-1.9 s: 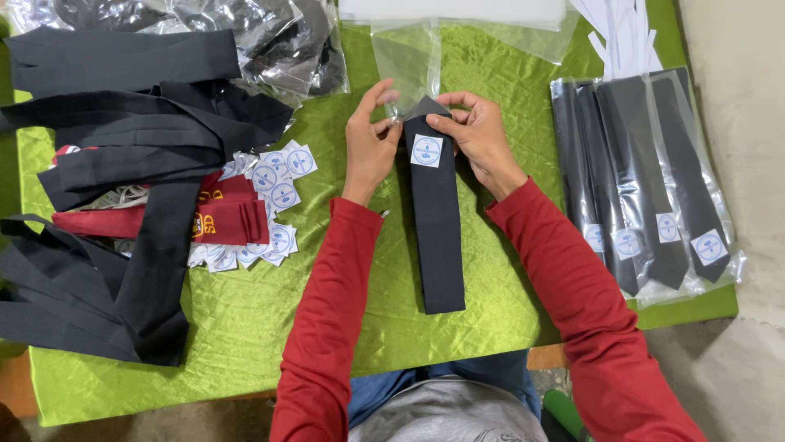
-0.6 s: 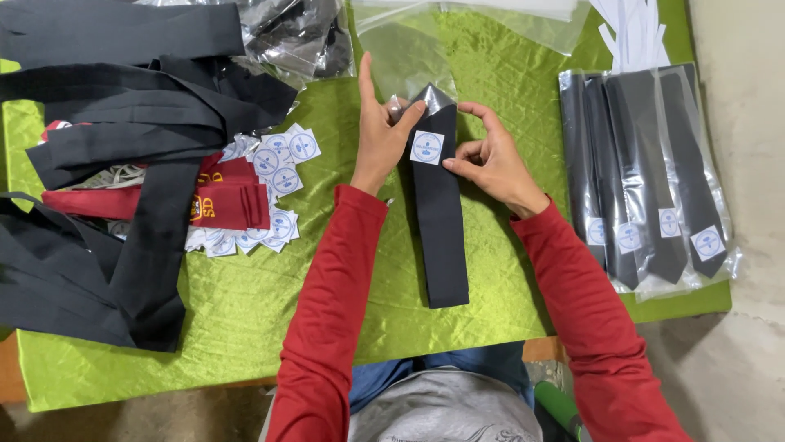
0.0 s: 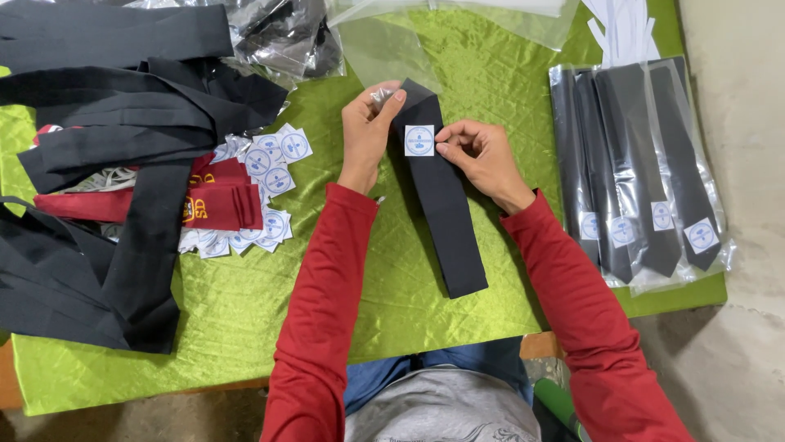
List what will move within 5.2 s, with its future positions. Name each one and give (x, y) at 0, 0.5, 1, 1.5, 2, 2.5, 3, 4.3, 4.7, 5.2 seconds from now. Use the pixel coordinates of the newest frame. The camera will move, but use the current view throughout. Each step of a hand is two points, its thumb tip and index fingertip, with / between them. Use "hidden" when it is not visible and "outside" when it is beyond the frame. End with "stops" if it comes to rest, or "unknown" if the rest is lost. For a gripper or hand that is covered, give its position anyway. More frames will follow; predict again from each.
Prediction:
folded black necktie: (442, 192) (444, 192) (452, 195) (461, 194) (460, 194) (457, 195) (459, 192) (457, 194) stops
clear plastic sleeve: (383, 47) (383, 47) (395, 48) (404, 52) (411, 52) (413, 52) (399, 46) (401, 56) (394, 58) (391, 57)
white square label with blue logo: (420, 141) (421, 143) (434, 146) (441, 144) (442, 143) (435, 150) (440, 145) (437, 148) (432, 150) (431, 154)
left hand: (403, 90)/(400, 80) (404, 100)/(398, 79) (417, 112)/(405, 76) (427, 134)/(411, 76) (416, 116)/(416, 83) (402, 111)/(414, 92) (417, 125)/(429, 102) (403, 127)/(407, 131) (423, 117)/(406, 100) (415, 119)/(409, 92)
right hand: (436, 145)/(437, 136) (440, 133)/(440, 111) (443, 128)/(440, 122) (449, 121)/(447, 110) (448, 123)/(447, 110) (444, 128)/(457, 94) (451, 122)/(465, 97) (447, 124)/(457, 103) (442, 126)/(452, 105) (454, 129)/(462, 113)

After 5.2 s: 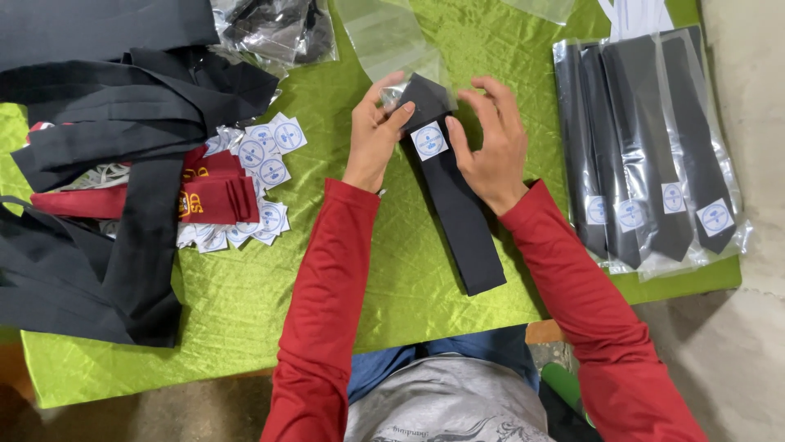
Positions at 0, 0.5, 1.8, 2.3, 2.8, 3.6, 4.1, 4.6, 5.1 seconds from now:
clear plastic sleeve: (385, 39) (391, 43) (406, 82) (401, 83) (402, 80) (401, 61) (405, 66) (402, 68) (406, 74)
white square label with blue logo: (429, 141) (437, 123) (426, 123) (422, 129) (421, 122) (425, 123) (428, 123) (427, 133) (443, 161)
left hand: (413, 104)/(406, 76) (377, 78)/(409, 77) (425, 149)/(413, 129) (430, 162)/(414, 133) (417, 149)/(413, 135) (401, 144)/(412, 136) (407, 145)/(417, 137) (408, 146)/(417, 137) (419, 147)/(418, 133)
right hand: (453, 114)/(460, 96) (420, 189)/(421, 151) (492, 287)/(482, 278) (485, 291)/(469, 286) (454, 250)/(456, 212) (403, 219)/(424, 136) (419, 215)/(435, 141) (408, 212)/(429, 144) (450, 202)/(454, 171)

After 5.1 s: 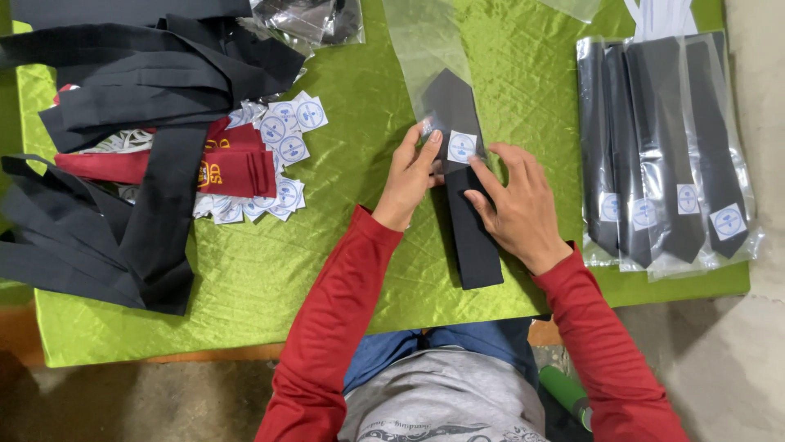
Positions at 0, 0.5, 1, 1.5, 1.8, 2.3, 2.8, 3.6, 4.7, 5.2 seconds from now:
folded black necktie: (465, 180) (466, 182) (466, 183) (467, 186) (467, 196) (458, 164) (449, 156) (441, 132) hidden hidden
clear plastic sleeve: (432, 59) (431, 60) (432, 63) (430, 76) (429, 84) (439, 110) (439, 110) (439, 128) hidden hidden
white square label with blue logo: (462, 147) (460, 148) (460, 146) (460, 148) (455, 154) (450, 126) (443, 117) (435, 92) hidden hidden
left hand: (439, 132)/(438, 120) (444, 134)/(441, 120) (449, 138)/(442, 117) (454, 154)/(433, 127) (451, 170)/(430, 142) (452, 184)/(442, 164) (439, 186)/(435, 165) (453, 212)/(439, 182) (478, 262)/(486, 236) (408, 202)/(407, 175)
right hand: (466, 189)/(472, 158) (461, 194)/(468, 156) (463, 211)/(467, 162) (490, 283)/(472, 256) (507, 280)/(476, 262) (502, 253)/(471, 230) (472, 254)/(462, 245) (481, 227)/(476, 227) unknown

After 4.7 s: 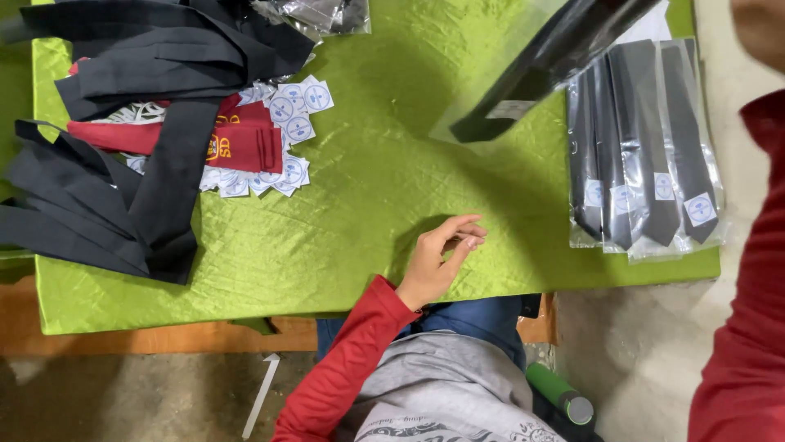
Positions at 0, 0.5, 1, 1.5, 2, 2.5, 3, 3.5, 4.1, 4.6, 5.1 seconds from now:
folded black necktie: hidden hidden (467, 75) (447, 86) (438, 95) (461, 102) (451, 101) (449, 101) (447, 98) (442, 97) (447, 91)
clear plastic sleeve: hidden hidden (462, 78) (450, 90) (443, 97) (454, 105) (454, 102) (448, 104) (444, 100) (443, 99) (458, 91)
white square label with blue logo: hidden hidden (466, 141) (455, 144) (445, 153) (464, 165) (464, 158) (439, 166) (450, 152) (453, 148) hidden
left hand: (473, 240)/(481, 216) (411, 177)/(411, 149) (440, 81)/(443, 57) (406, 71)/(432, 57) (415, 73)/(437, 70) (437, 94)/(416, 55) (403, 82)/(431, 77) (426, 87)/(431, 70) (414, 90)/(415, 55) (415, 82)/(419, 51) (415, 89)/(418, 55)

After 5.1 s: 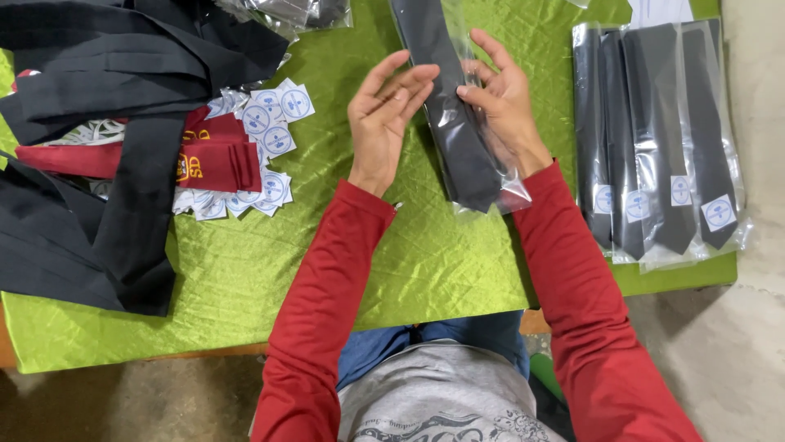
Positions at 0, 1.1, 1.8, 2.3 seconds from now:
folded black necktie: (442, 88) (462, 101) (705, 133) (702, 134)
clear plastic sleeve: (454, 88) (462, 103) (710, 138) (707, 138)
white square label with blue logo: hidden hidden (685, 197) (714, 187)
left hand: (405, 91)/(406, 54) (440, 105)/(446, 65) (447, 131)/(445, 90) (409, 378)/(423, 377)
right hand: (456, 91)/(472, 32) (469, 64)/(455, 47) (734, 84)/(745, 73) (725, 97)/(728, 78)

